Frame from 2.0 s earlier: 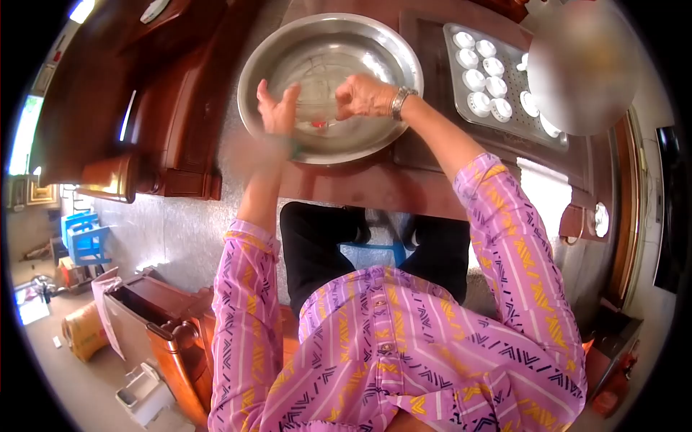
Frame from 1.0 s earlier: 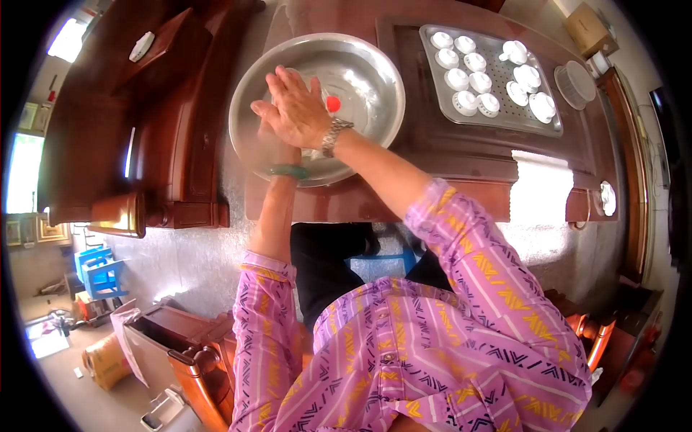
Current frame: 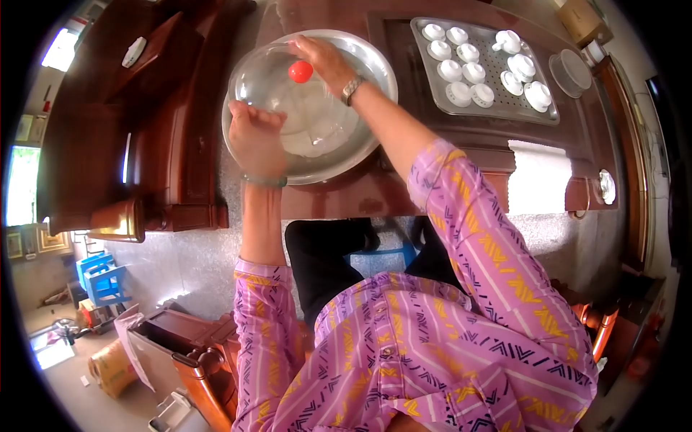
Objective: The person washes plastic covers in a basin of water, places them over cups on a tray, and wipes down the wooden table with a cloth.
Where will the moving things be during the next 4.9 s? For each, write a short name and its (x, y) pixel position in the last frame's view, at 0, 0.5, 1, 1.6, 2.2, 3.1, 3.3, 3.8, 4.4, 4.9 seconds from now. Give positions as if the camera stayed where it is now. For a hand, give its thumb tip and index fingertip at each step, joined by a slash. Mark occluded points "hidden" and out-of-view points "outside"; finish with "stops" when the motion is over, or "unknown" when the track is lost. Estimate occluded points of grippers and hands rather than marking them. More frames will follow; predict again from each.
clear plastic lid with red knob: (283, 95) (275, 103) (279, 106) (282, 98) (291, 102) (329, 75) (330, 75) (323, 83) (315, 88) (329, 80)
left hand: (236, 100)/(255, 115) (235, 118)/(255, 123) (257, 121)/(272, 110) (258, 108)/(275, 104) (252, 107)/(275, 123) (355, 114)/(354, 100) (337, 131)/(334, 100) (342, 145)/(334, 103) (367, 133)/(348, 85) (297, 142)/(285, 127)
right hand: (293, 40)/(283, 43) (312, 67)/(313, 71) (291, 71)/(273, 84) (271, 79)/(282, 84) (284, 107)/(293, 68) (342, 74)/(348, 60) (350, 80)/(354, 62) (342, 81)/(345, 69) (328, 81)/(325, 77) (342, 94)/(350, 72)

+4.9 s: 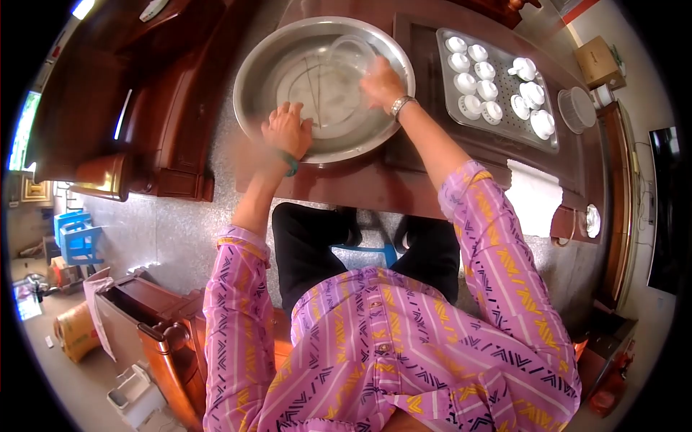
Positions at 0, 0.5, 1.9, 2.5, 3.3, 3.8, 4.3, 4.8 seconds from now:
clear plastic lid with red knob: (353, 67) (315, 84) (298, 80) (281, 72) (296, 53) (293, 50) (292, 74) (310, 79)
left hand: (308, 121)/(299, 104) (301, 101)/(291, 92) (281, 111)/(280, 99) (263, 75)/(254, 64) (266, 53)/(279, 25) (259, 56)/(271, 28) (279, 83)/(309, 55) (291, 107)/(335, 83)
right hand: (363, 83)/(374, 64) (339, 93)/(330, 92) (370, 111)/(368, 113) (369, 111)/(366, 113) (368, 112)/(368, 113) (371, 110)/(369, 111) (379, 95)/(373, 94) (336, 70)/(344, 64)

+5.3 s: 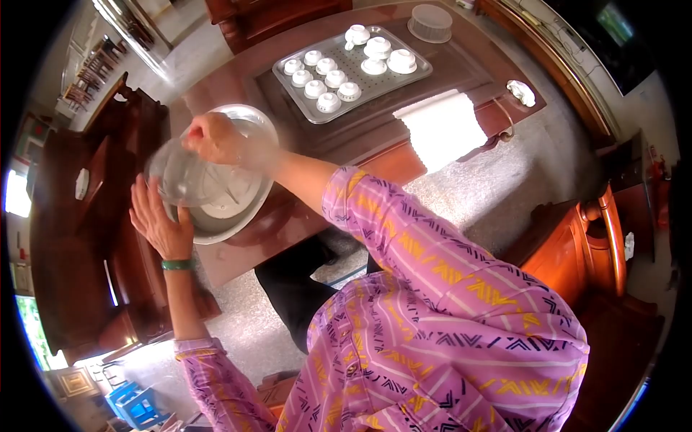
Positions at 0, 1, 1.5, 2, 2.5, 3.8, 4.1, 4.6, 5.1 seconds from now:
clear plastic lid with red knob: (189, 173) (336, 61) (317, 62) (319, 59) (327, 61) stops
clear ribbed plastic container: (430, 24) (430, 24) (430, 24) (430, 24) (430, 24) (426, 38) (434, 43) (456, 50) (249, 94)
left hand: (174, 201)/(152, 174) (226, 205)/(209, 198) (226, 207)/(213, 201) (225, 209)/(214, 204) (226, 213)/(217, 209) (222, 218)/(220, 218) (225, 210)/(224, 213) (227, 214)/(219, 207) (233, 208)/(225, 204)
right hand: (184, 150)/(194, 146) (344, 42)/(351, 43) (321, 41)/(329, 42) (335, 39)/(343, 36) (443, 28)/(450, 41) (449, 44)/(454, 38) (452, 18)/(452, 28) (480, 41)/(480, 47) (261, 51)/(262, 40)

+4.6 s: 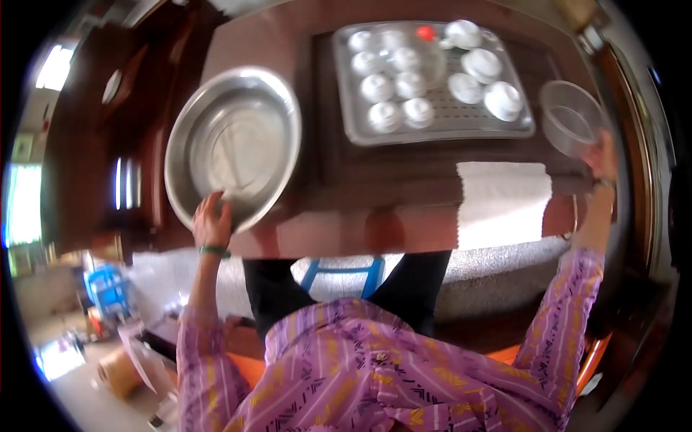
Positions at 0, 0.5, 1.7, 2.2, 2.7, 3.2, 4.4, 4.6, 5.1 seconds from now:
clear ribbed plastic container: (571, 119) (255, 107) (227, 149) (231, 150) (227, 156) (214, 165) (215, 158) (216, 155) (207, 161)
left hand: (225, 205)/(219, 192) (229, 207)/(224, 197) (214, 171)/(197, 161) (206, 171)/(196, 148) (208, 168)/(190, 150) (200, 160)/(191, 152) (194, 173)/(185, 155) (196, 161)/(189, 151) (205, 169)/(184, 160)
right hand: (603, 130)/(596, 132) (263, 65)/(296, 19) (252, 151)/(264, 130) (251, 198)/(259, 183) (217, 198)/(224, 198) (238, 195)/(246, 185) (251, 193)/(252, 187) (253, 185)/(259, 178) (223, 202)/(224, 198)

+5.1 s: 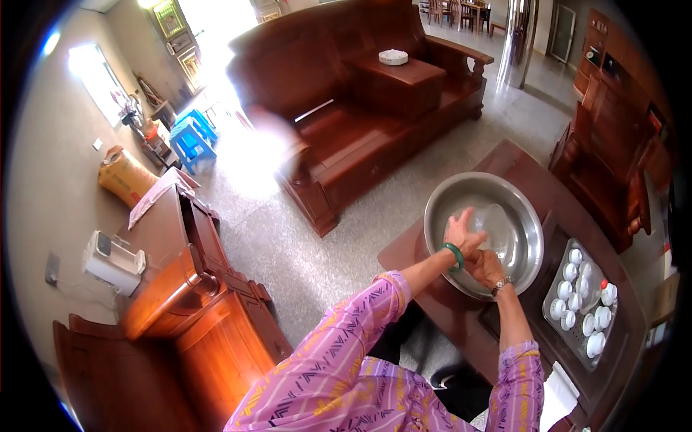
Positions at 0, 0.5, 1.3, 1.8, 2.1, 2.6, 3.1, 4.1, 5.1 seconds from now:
left hand: (482, 234)/(467, 207) (487, 222)/(464, 207) (483, 229)/(473, 214) (501, 227)/(488, 220) (496, 224)/(486, 219) (498, 225)/(487, 219) (497, 222)/(483, 216) stops
right hand: (464, 261)/(463, 259) (476, 269)/(479, 271) (467, 271)/(472, 259) (481, 233)/(481, 234) (471, 262)/(471, 255) (486, 236)/(485, 232) (462, 265)/(461, 253) (469, 265)/(476, 262) (482, 250)/(482, 248)

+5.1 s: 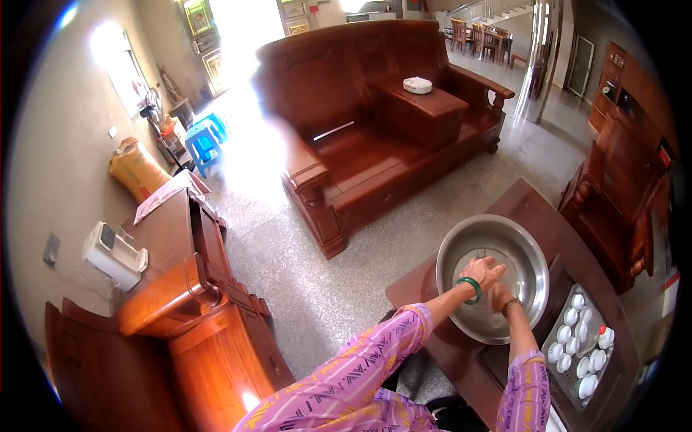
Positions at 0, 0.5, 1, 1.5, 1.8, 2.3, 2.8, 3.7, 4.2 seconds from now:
clear ribbed plastic container: (487, 279) (486, 277) (500, 280) (503, 279) (495, 271) (501, 270) (504, 279) (505, 273) (508, 284)
left hand: (503, 267)/(491, 261) (499, 261)/(487, 260) (481, 276)/(482, 264) (490, 304)/(487, 298) (500, 278)/(493, 284) (496, 266)/(490, 278) (508, 283)/(498, 293) (500, 268)/(496, 279) (504, 281)/(492, 290)
right hand: (488, 291)/(489, 289) (502, 264)/(496, 259) (492, 308)/(500, 307) (504, 301)/(529, 273) (525, 285)/(521, 288) (507, 264)/(528, 249) (518, 267)/(522, 255) (508, 263)/(513, 253) (516, 259)/(515, 265)

